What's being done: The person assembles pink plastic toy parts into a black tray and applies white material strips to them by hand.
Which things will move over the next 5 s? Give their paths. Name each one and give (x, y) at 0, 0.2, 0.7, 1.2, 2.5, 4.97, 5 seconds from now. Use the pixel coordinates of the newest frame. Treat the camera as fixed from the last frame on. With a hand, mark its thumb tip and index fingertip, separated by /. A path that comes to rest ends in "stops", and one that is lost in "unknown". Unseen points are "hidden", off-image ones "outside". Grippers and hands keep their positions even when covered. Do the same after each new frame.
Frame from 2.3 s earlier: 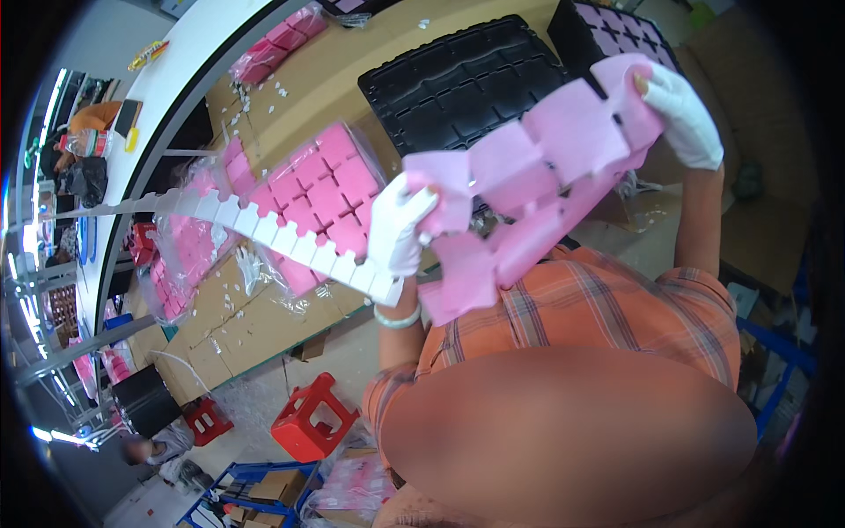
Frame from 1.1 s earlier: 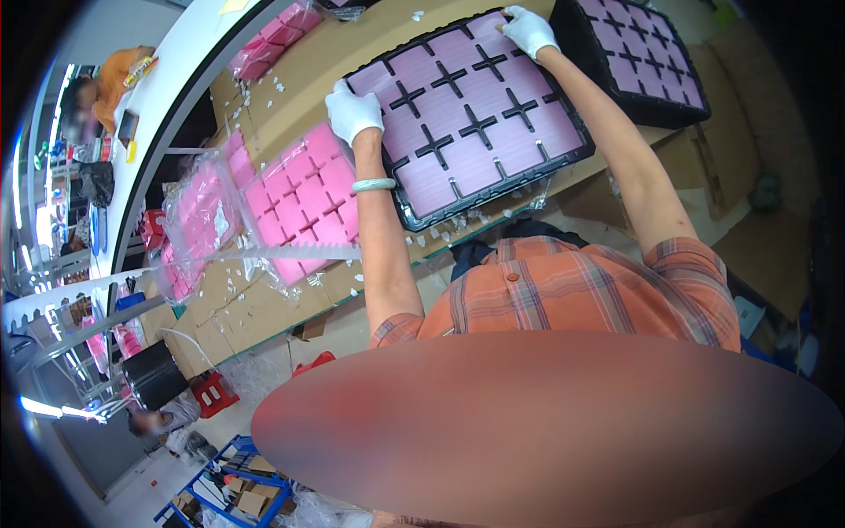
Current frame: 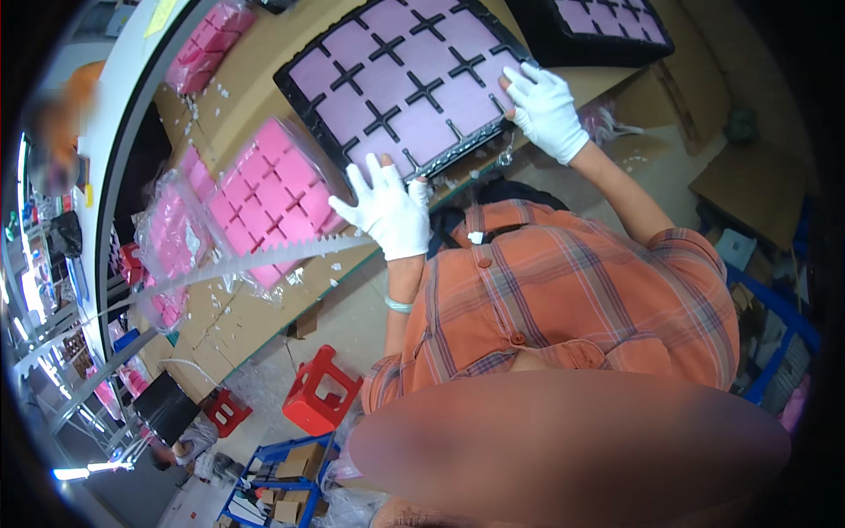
pink foam sheet: (407, 77) (412, 81) (411, 73) outside outside stops
black plastic tray: (407, 82) (412, 88) (417, 80) outside outside stops
long white adhesive tab strip: (244, 261) (244, 261) (244, 261) (244, 261) (223, 291) (205, 303) (205, 302)
left hand: (413, 177)/(386, 161) (382, 196)/(364, 181) (350, 203)/(341, 194) (520, 22)/(504, 14) (341, 236)/(332, 245) (339, 206)/(343, 202) (339, 205)/(343, 201)
right hand: (506, 110)/(507, 79) (539, 90)/(534, 71) (559, 76)/(550, 82) (679, 46)/(654, 47) (584, 31)/(569, 27) (388, 218)/(379, 200) (389, 218)/(385, 203)

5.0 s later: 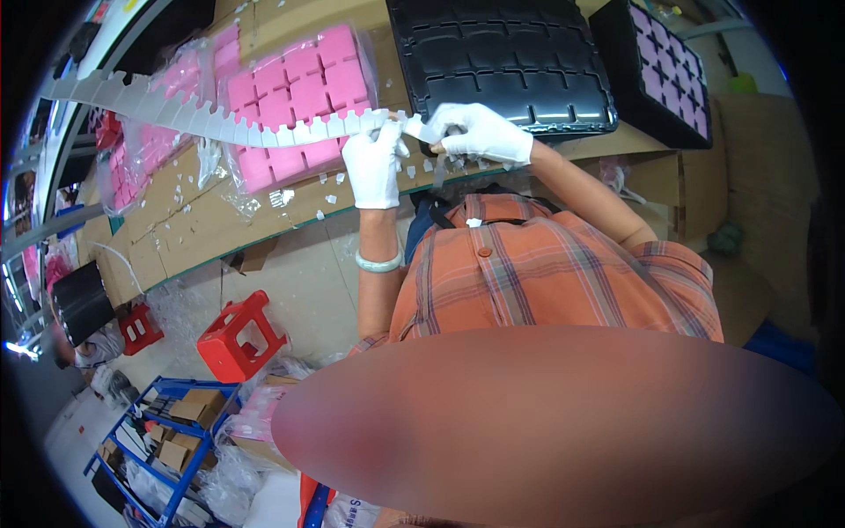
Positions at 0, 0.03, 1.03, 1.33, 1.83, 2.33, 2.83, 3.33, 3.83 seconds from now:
long white adhesive tab strip: (224, 125) (225, 123) (238, 72) (250, 48) (168, 167) (253, 63) (182, 132) (180, 129) (174, 167)
left hand: (393, 123)/(397, 122) (394, 122)/(398, 121) (412, 104)/(410, 98) (407, 100)/(407, 91) (348, 136)/(352, 131) (398, 126)/(400, 122) (362, 109)/(369, 112) (363, 118)/(371, 121) (347, 144)/(349, 142)
right hand: (440, 156)/(434, 137) (441, 156)/(438, 142) (452, 85)/(443, 89) (458, 92)/(449, 91) (393, 118)/(390, 110) (423, 128)/(413, 118) (420, 2)/(423, 1) (422, 10)/(424, 9) (394, 110)/(397, 98)

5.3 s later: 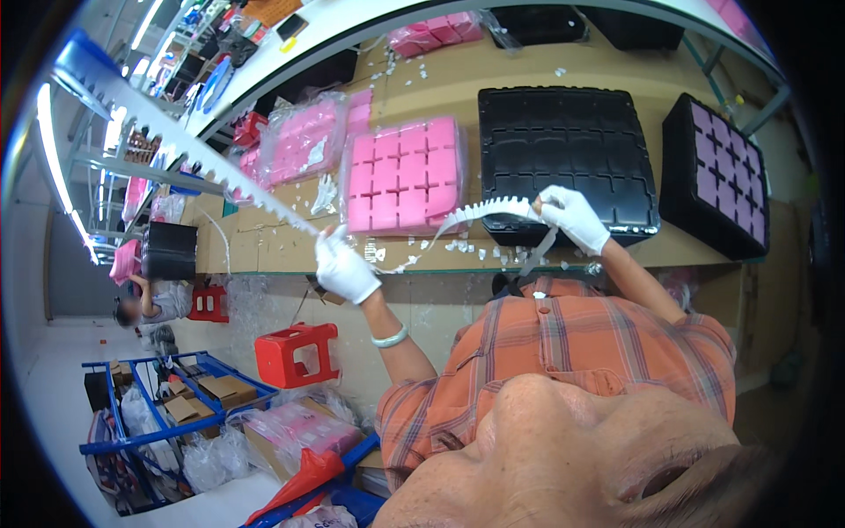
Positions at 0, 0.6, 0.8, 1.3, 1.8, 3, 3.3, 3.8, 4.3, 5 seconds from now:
long white adhesive tab strip: (271, 205) (404, 132) (429, 167) (442, 144) (429, 138) (398, 132) (380, 151) (344, 178) (246, 230) (309, 193)
left hand: (330, 237)/(329, 232) (510, 186)/(535, 186) (567, 228)/(564, 227) (561, 217)/(562, 215) (554, 221)/(556, 220) (557, 214)/(556, 216) (512, 199)/(512, 201) (438, 222)/(436, 221) (385, 309)/(372, 312) (445, 137)/(439, 134)
right hand: (537, 209)/(539, 214) (564, 198)/(562, 192) (578, 240)/(583, 233) (633, 192)/(634, 192) (634, 199)/(636, 198) (616, 133)/(615, 138) (615, 106)/(620, 109) (620, 110)/(624, 110) (681, 207)/(679, 205) (577, 175)/(582, 183)

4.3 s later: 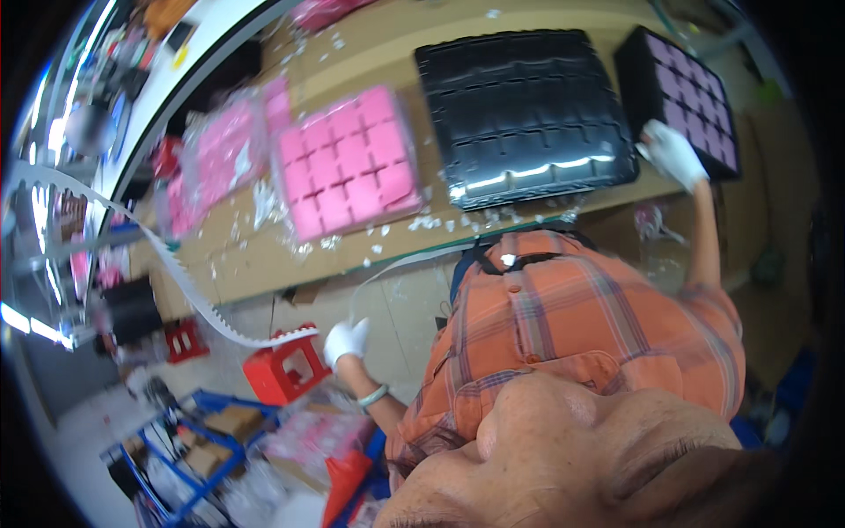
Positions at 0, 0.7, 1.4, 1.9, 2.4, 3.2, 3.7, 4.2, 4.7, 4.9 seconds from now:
long white adhesive tab strip: (191, 293) (260, 224) stops
pink foam sheet: (346, 162) (339, 172) (328, 176) (340, 171) (367, 141) (529, 127) (515, 114) stops
left hand: (364, 323)/(352, 330) (369, 117)/(361, 115) (346, 127)/(344, 127) (287, 151)/(282, 158) (297, 181)/(282, 162) (431, 90)/(425, 91) (422, 78)/(411, 68) (422, 77)/(405, 62) (420, 75)/(408, 65) (454, 80)/(437, 67)
right hand: (649, 144)/(646, 141) (545, 137)/(550, 143) (359, 114)/(374, 117) (384, 121)/(387, 116) (447, 124)/(445, 112) (583, 69)/(587, 69) (563, 52)/(572, 37) (560, 52)/(567, 35) (578, 44)/(587, 30) (553, 61)/(557, 49)

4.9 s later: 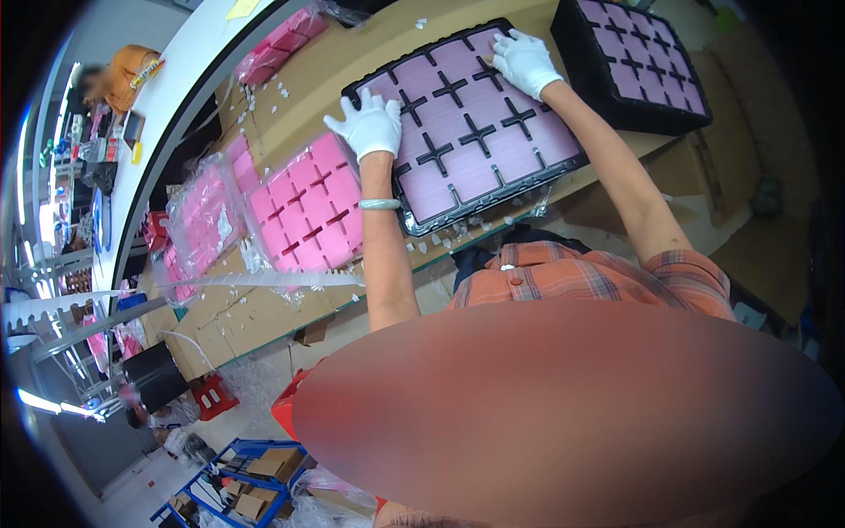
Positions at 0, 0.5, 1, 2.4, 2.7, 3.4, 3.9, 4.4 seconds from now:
long white adhesive tab strip: (231, 280) (231, 280) (231, 280) (231, 280) (231, 280) (269, 254) (240, 259) (253, 283)
pink foam sheet: (462, 121) (464, 124) (466, 123) (640, 60) (636, 61) (639, 54) stops
black plastic tray: (462, 125) (462, 125) (464, 129) (635, 62) (632, 64) (637, 58) stops
left hand: (394, 103)/(376, 93) (399, 151)/(384, 141) (418, 227)/(410, 208) (603, 91)/(584, 70) (596, 92)/(574, 75) (381, 278)/(365, 285) (359, 239)/(357, 235) (310, 259)/(320, 245)
right hand: (490, 57)/(494, 42) (535, 81)/(538, 65) (569, 147)/(568, 133) (704, 112)/(705, 110) (705, 110)/(705, 112) (600, 84)/(585, 76) (382, 217)/(375, 215) (384, 254)/(384, 246)

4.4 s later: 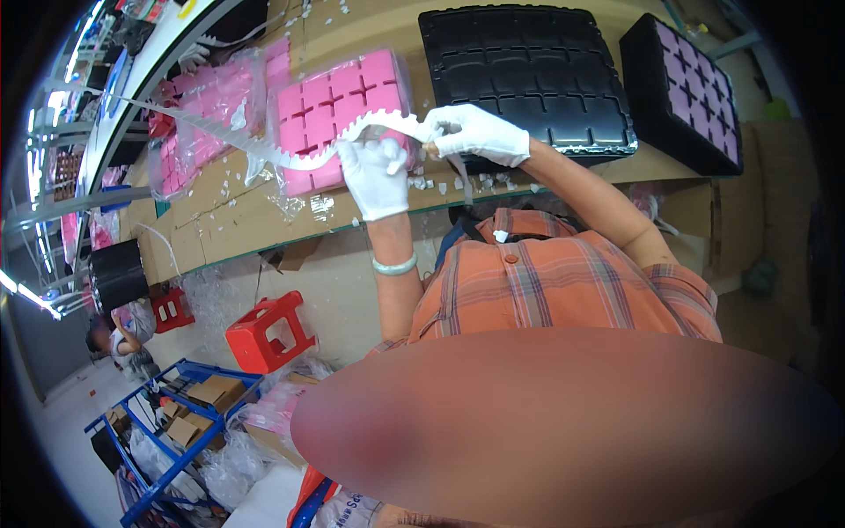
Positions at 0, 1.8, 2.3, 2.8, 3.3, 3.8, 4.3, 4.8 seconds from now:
long white adhesive tab strip: (271, 152) (308, 133) (306, 113) (275, 120) (257, 135) (260, 123) (287, 104) (403, 50)
left hand: (343, 144)/(360, 132) (412, 168)/(407, 159) (422, 144)/(422, 143) (425, 137)/(421, 131) (403, 141)/(401, 134) (375, 155)/(376, 148) (420, 123)/(424, 121) (535, 158)/(538, 164)
right hand: (431, 158)/(429, 153) (495, 157)/(499, 158) (449, 141)/(452, 138) (452, 43)/(457, 47) (452, 25)/(456, 25) (457, 52)/(460, 51) (444, 111)/(440, 110) (559, 158)/(562, 152)

